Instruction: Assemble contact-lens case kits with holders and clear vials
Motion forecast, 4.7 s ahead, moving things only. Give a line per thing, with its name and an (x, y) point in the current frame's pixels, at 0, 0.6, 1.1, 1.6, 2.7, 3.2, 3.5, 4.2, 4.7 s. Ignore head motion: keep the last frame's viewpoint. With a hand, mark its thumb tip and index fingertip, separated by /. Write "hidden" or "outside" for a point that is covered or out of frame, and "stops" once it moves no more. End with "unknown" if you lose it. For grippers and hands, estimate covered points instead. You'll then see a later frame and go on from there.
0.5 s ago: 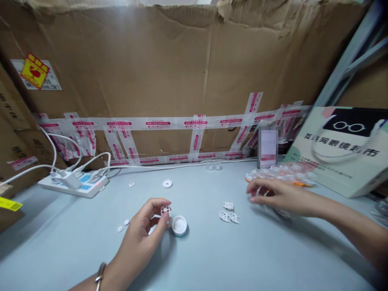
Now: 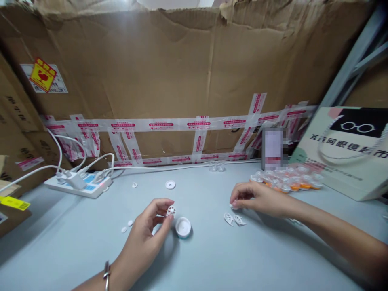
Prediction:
white lens holder stem: (171, 211) (172, 213) (173, 212) (172, 212) (181, 223) (183, 226) (184, 226) (184, 224) (180, 215)
white perforated lens basket: (234, 206) (233, 203) (236, 200) (238, 197) (185, 219) (185, 221) (185, 222) (184, 222) (181, 213)
left hand: (171, 215)/(173, 206) (172, 215)/(174, 206) (172, 216)/(176, 207) (173, 216)/(176, 207) (183, 230)/(184, 214) (184, 233)/(185, 215) (184, 234)/(182, 215) (178, 228)/(184, 228) (175, 218)/(177, 218)
right hand: (232, 204)/(233, 207) (235, 204)/(230, 202) (237, 204)/(242, 201) (233, 204)/(236, 203) (183, 221)/(186, 217) (181, 218)/(186, 219) (182, 219)/(187, 223) (183, 221)/(185, 223) (224, 220)/(225, 217)

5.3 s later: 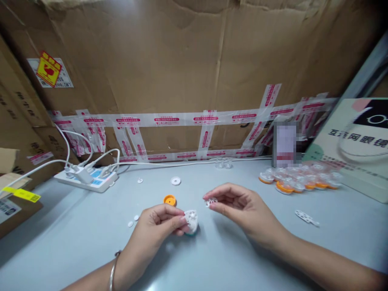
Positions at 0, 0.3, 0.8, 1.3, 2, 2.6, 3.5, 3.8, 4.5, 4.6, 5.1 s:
white lens holder stem: (190, 217) (194, 227) (193, 223) (193, 222) (196, 224) (192, 222) (192, 223) (192, 222) (197, 215) (195, 214) (199, 217)
white perforated lens basket: (211, 202) (198, 224) (195, 221) (195, 221) (199, 221) hidden hidden hidden hidden hidden hidden
clear plastic vial: (229, 164) (229, 164) (229, 164) (229, 164) (229, 164) (229, 164) (229, 164) (229, 164) (233, 159) (227, 164) (204, 212)
left hand: (188, 217)/(186, 220) (193, 222)/(191, 225) (196, 226)/(191, 228) (196, 226)/(189, 228) (194, 231)/(187, 233) (195, 236)/(195, 224) (195, 235)/(194, 224) (191, 235)/(194, 223) (195, 229)/(197, 211) (195, 227)/(197, 211) (198, 232)/(198, 220)
right hand: (208, 204)/(207, 199) (196, 231)/(192, 209) (196, 226)/(191, 216) (197, 228)/(190, 220) (195, 230)/(198, 211) (198, 221)/(187, 224) (193, 225)/(180, 215) (234, 163)/(230, 152) (231, 162)/(230, 157) (229, 167)/(229, 160) (212, 218)/(200, 206)

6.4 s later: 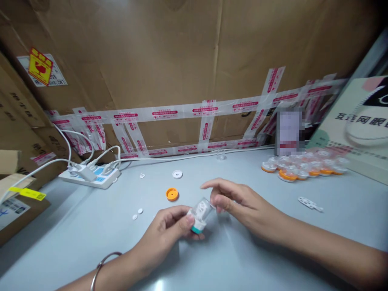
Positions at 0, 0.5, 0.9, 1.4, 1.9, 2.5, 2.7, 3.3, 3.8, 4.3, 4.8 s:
white lens holder stem: (201, 210) (205, 212) (205, 213) (193, 201) (193, 207) (193, 212) (194, 214) (195, 208) (198, 205) stops
teal and white case cap: (196, 224) (201, 224) (200, 221) (199, 208) (205, 214) (205, 216) (206, 217) (203, 220) (203, 220) (202, 224) (202, 223)
clear plastic vial: (204, 209) (209, 210) (208, 210) (194, 200) (192, 204) (195, 210) (195, 212) (196, 207) (201, 203) stops
left hand: (198, 219)/(206, 220) (202, 220)/(210, 212) (208, 225)/(209, 215) (199, 210)/(195, 206) (190, 207)/(188, 200) (197, 216)/(191, 210) (197, 217)/(186, 215) (198, 213)/(194, 206) (192, 201)/(199, 193) (191, 200)/(202, 195) (189, 204)/(199, 192)
right hand: (207, 199)/(200, 198) (212, 211)/(198, 205) (202, 212)/(200, 210) (195, 217)/(190, 203) (197, 225)/(191, 208) (201, 228)/(203, 201) (202, 227)/(212, 211) (200, 224)/(211, 207) (207, 211)/(211, 205) (205, 214)/(203, 205) (208, 213)/(205, 205)

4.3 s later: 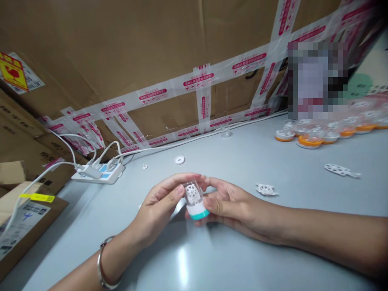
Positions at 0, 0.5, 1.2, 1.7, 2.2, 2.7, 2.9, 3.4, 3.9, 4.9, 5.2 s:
white lens holder stem: (193, 194) (191, 192) (191, 192) (190, 195) (231, 136) (288, 136) hidden hidden hidden hidden hidden
teal and white case cap: (198, 211) (197, 211) (195, 211) (196, 217) (228, 146) (289, 146) (289, 146) (290, 149) stops
clear plastic vial: (193, 192) (190, 191) (189, 191) (187, 195) (232, 134) (289, 134) (290, 135) (293, 141) stops
orange cap: (174, 179) (174, 179) (174, 179) (174, 179) (174, 179) (174, 179) (174, 179) (174, 179) (174, 179) (171, 181) (196, 199)
small white gear with shaft: (145, 167) (145, 167) (145, 167) (145, 167) (145, 167) (145, 167) (145, 167) (145, 167) (141, 170) (200, 207) (200, 207)
left hand: (185, 186)/(198, 178) (181, 192)/(193, 176) (181, 184)/(178, 162) (175, 180)/(174, 161) (169, 185)/(179, 178) (173, 195)/(186, 200) (171, 196)/(187, 202) (122, 161)/(131, 156) (141, 170)/(143, 170) (175, 186)/(176, 177) (200, 212)/(201, 189)
right hand: (199, 201)/(202, 190) (200, 200)/(202, 190) (199, 200)/(201, 187) (202, 215)/(202, 189) (225, 150)/(228, 142) (297, 139)/(285, 144) (294, 137)/(284, 142) (253, 126)/(264, 129) (230, 159)/(240, 166) (219, 188)/(225, 195) (218, 188)/(225, 195)

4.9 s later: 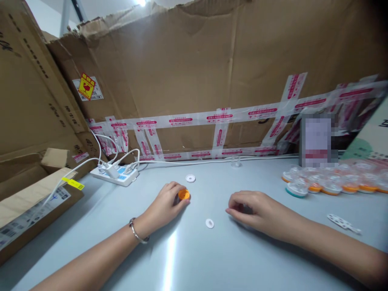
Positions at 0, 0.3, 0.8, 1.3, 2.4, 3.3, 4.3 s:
orange cap: (184, 195) (208, 215) (180, 193) stops
white round disc: (190, 178) (190, 178) (190, 178) (192, 175) (215, 219) (213, 219) (217, 211)
left hand: (188, 199)/(190, 192) (211, 227)/(214, 207) (185, 196)/(185, 190) (198, 179)/(196, 176) (216, 233)/(212, 203) (144, 207)/(145, 211) (213, 210)/(219, 210)
right hand: (229, 210)/(233, 218) (228, 210)/(233, 218) (228, 210)/(228, 216) (229, 211)/(228, 215) (224, 215)/(221, 215) (216, 229)/(211, 216) (219, 215)/(216, 208)

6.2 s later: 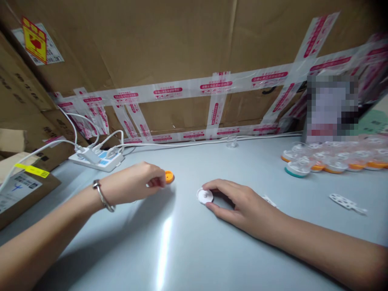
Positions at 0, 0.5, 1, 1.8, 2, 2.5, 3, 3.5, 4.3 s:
tiny white gear: (168, 193) (201, 195) (200, 196) hidden hidden hidden hidden hidden hidden
tiny white gear: (134, 200) (134, 200) (134, 200) (133, 202) (143, 202) (172, 202) (208, 202) stops
left hand: (159, 188)/(164, 192) (201, 195)/(202, 199) (201, 194)/(200, 194) (129, 200)/(131, 197) (130, 200)/(134, 200) (202, 214)/(207, 220) (202, 205)/(205, 205) (206, 205)/(207, 194) (205, 206)/(207, 194)
right hand: (210, 202)/(203, 196) (209, 204)/(201, 196) (209, 204)/(201, 196) (210, 204)/(201, 200) (209, 203)/(202, 199) (216, 207)/(207, 208) (218, 201)/(209, 203) (215, 197)/(204, 201) (216, 202)/(205, 206)

